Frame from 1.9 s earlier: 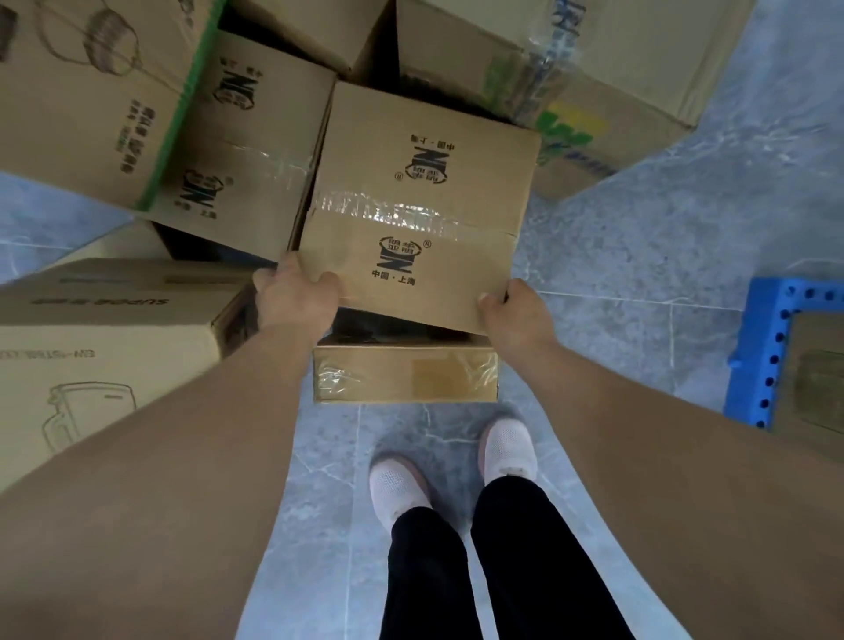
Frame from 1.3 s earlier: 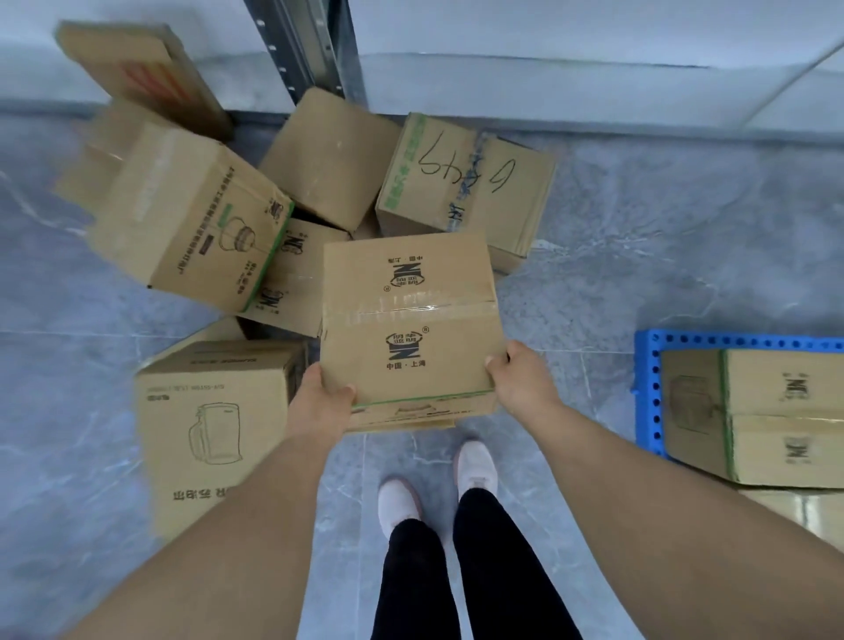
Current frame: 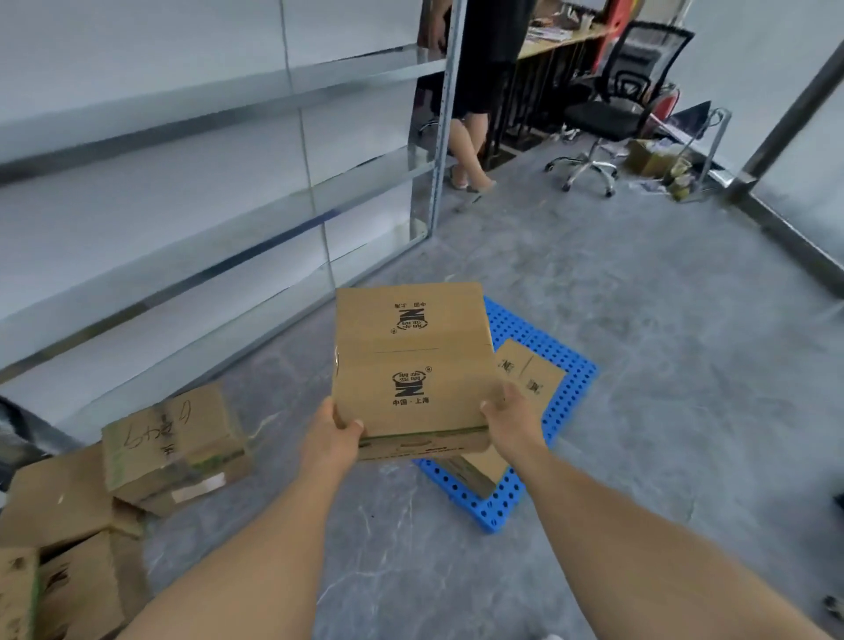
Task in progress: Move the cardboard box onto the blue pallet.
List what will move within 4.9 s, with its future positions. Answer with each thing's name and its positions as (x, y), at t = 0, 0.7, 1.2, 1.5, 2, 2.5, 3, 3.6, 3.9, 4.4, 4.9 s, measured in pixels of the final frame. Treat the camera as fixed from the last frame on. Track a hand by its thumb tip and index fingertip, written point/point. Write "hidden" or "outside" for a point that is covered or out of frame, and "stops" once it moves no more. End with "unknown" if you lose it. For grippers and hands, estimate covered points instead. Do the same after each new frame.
cardboard box with black logos: (414, 367) (691, 337) (724, 285) (688, 240) (646, 226) (641, 233) (591, 291) (566, 329) stops
left hand: (358, 418)/(345, 408) (641, 364)/(611, 342) (681, 306)/(653, 288) (655, 263)/(627, 252) (630, 254)/(603, 250) (640, 270)/(619, 269) (590, 321)/(569, 319) (560, 359)/(543, 354) stops
right hand: (487, 400)/(490, 380) (776, 387)/(765, 370) (803, 321)/(795, 309) (753, 260)/(744, 251) (695, 234)/(683, 227) (674, 238)/(661, 232) (614, 288)/(604, 282) (582, 323)/(573, 318) (582, 328)/(573, 323) stops

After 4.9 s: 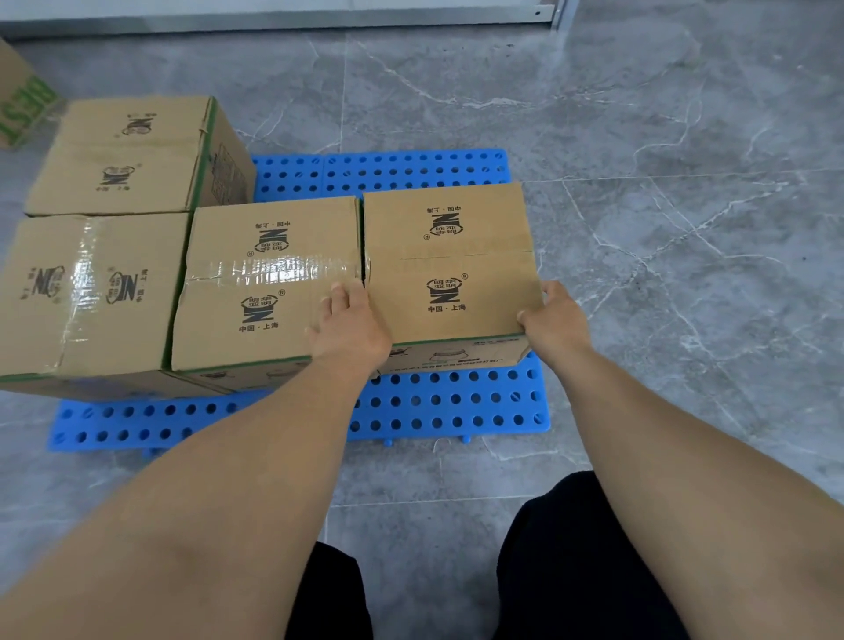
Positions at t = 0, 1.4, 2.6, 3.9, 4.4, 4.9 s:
cardboard box with black logos: (451, 273) (446, 238) stops

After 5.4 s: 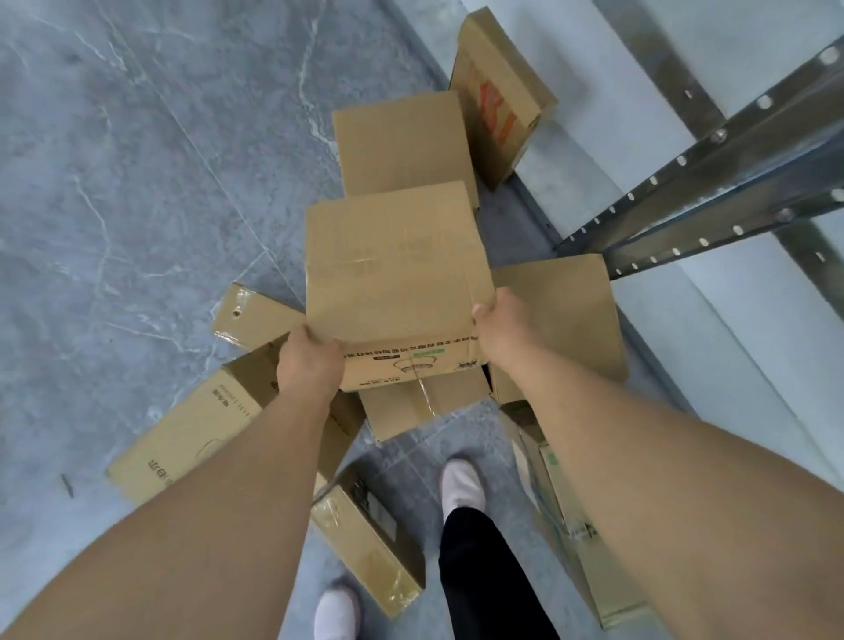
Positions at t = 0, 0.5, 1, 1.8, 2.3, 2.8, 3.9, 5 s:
cardboard box with plain top: (398, 282) (446, 348) outside hidden outside outside outside outside
left hand: (334, 336)/(322, 330) (292, 435)/(275, 388) unknown
right hand: (482, 301)/(485, 305) (604, 480)/(583, 487) unknown

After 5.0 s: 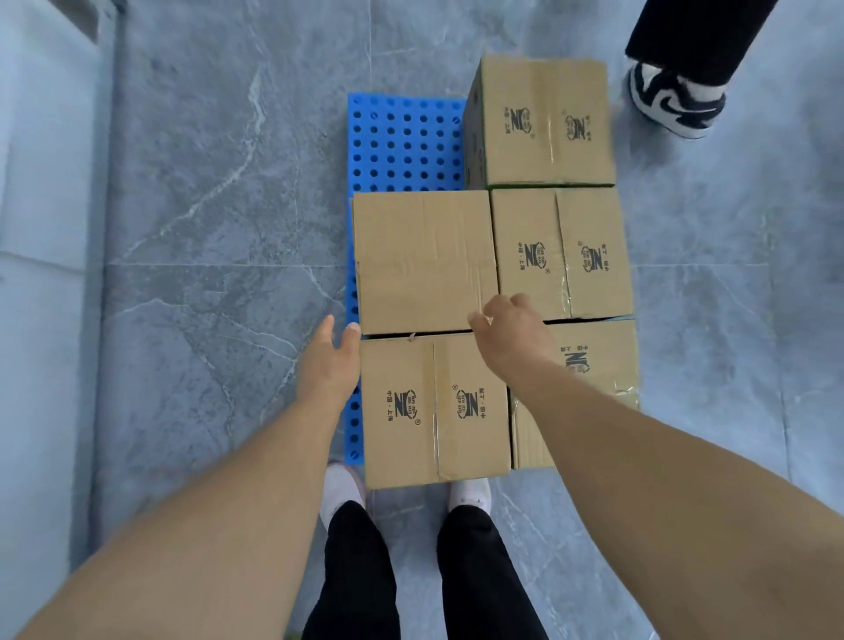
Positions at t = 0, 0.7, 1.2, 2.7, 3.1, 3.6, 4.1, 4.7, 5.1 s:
left hand: (350, 322)/(327, 312) outside/(13, 601) unknown
right hand: (478, 307)/(487, 308) (298, 535)/(355, 461) unknown

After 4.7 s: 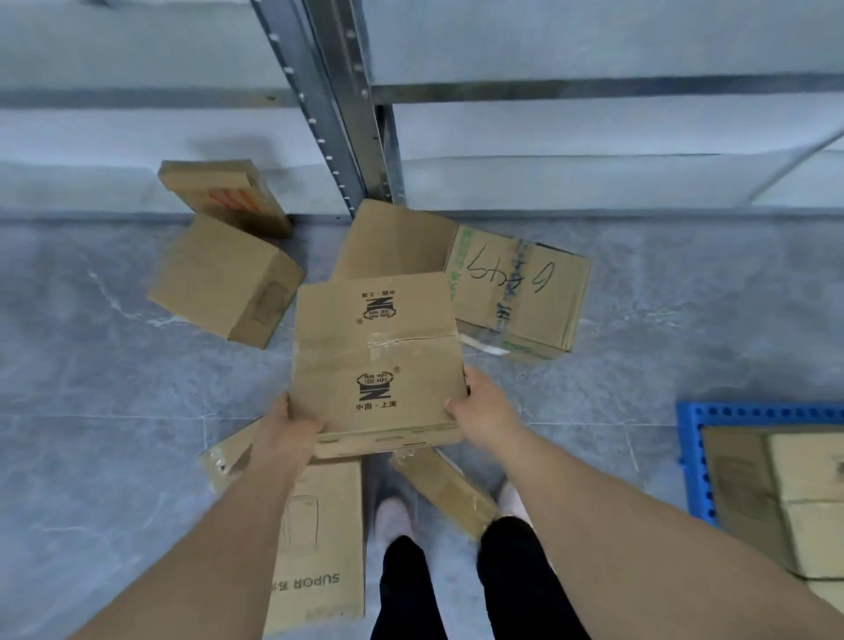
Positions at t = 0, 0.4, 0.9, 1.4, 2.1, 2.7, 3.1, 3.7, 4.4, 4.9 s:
cardboard box with black logos: (378, 362) (491, 375) outside outside outside outside outside outside outside outside
left hand: (315, 422)/(304, 397) (395, 473)/(373, 408) outside outside outside outside outside outside outside outside
right hand: (446, 396)/(448, 374) (619, 483)/(610, 427) outside unknown

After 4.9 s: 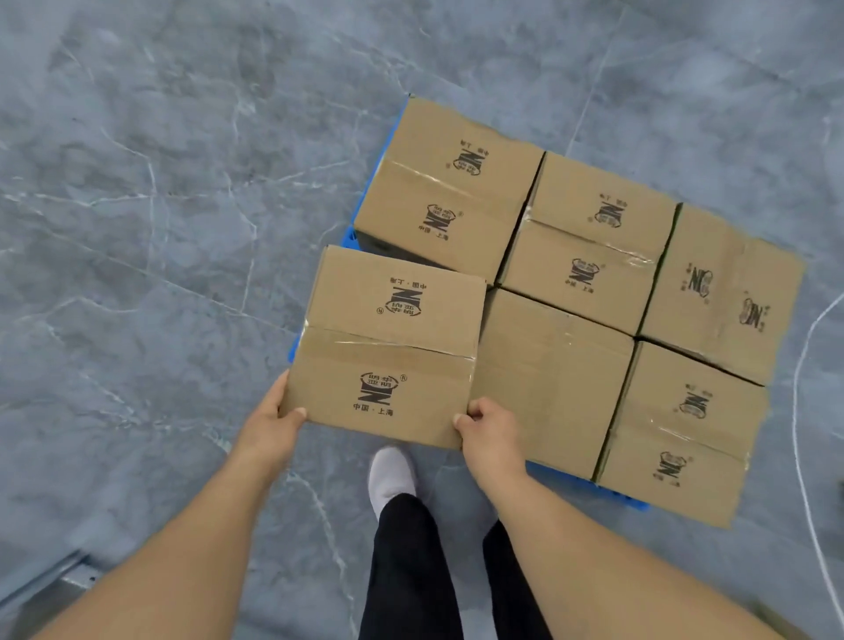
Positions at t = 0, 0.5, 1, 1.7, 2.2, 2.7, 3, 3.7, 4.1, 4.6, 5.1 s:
cardboard box with black logos: (389, 346) (404, 332) (414, 338) (421, 342) (421, 342) (421, 342) (421, 342) (421, 342) (421, 342) (421, 342) hidden
left hand: (298, 410)/(295, 366) (322, 378)/(322, 341) (338, 380)/(320, 351) (386, 394)/(317, 376) (485, 634)/(279, 616) outside unknown
right hand: (460, 416)/(460, 424) (459, 394)/(457, 404) (482, 373)/(492, 375) (499, 380)/(521, 349) (684, 559)/(676, 454) outside unknown

